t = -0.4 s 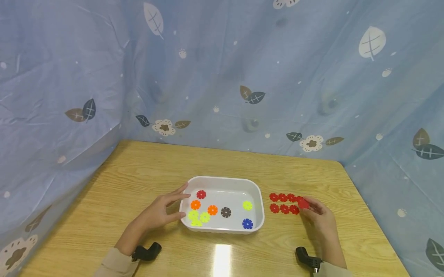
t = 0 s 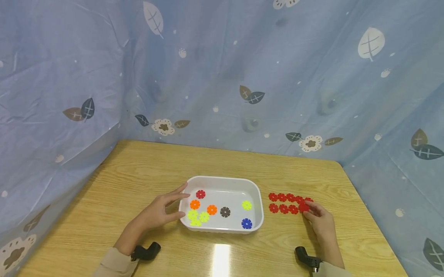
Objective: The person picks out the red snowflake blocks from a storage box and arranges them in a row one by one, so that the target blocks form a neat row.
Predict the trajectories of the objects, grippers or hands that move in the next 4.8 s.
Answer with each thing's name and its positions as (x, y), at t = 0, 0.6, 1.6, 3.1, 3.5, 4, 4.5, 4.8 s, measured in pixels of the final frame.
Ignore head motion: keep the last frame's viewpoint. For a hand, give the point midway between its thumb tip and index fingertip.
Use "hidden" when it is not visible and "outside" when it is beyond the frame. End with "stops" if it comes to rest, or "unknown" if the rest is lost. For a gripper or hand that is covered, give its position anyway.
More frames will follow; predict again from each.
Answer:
right hand: (308, 209) (308, 210) (294, 199) (203, 186) (200, 187) (200, 192) (201, 197) (202, 200)

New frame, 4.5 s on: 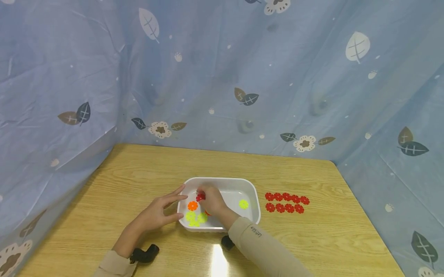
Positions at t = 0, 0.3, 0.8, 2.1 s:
red snowflake block: (200, 197) (201, 197) (203, 196) (242, 184)
right hand: (199, 198) (199, 201) (200, 200) (245, 185)

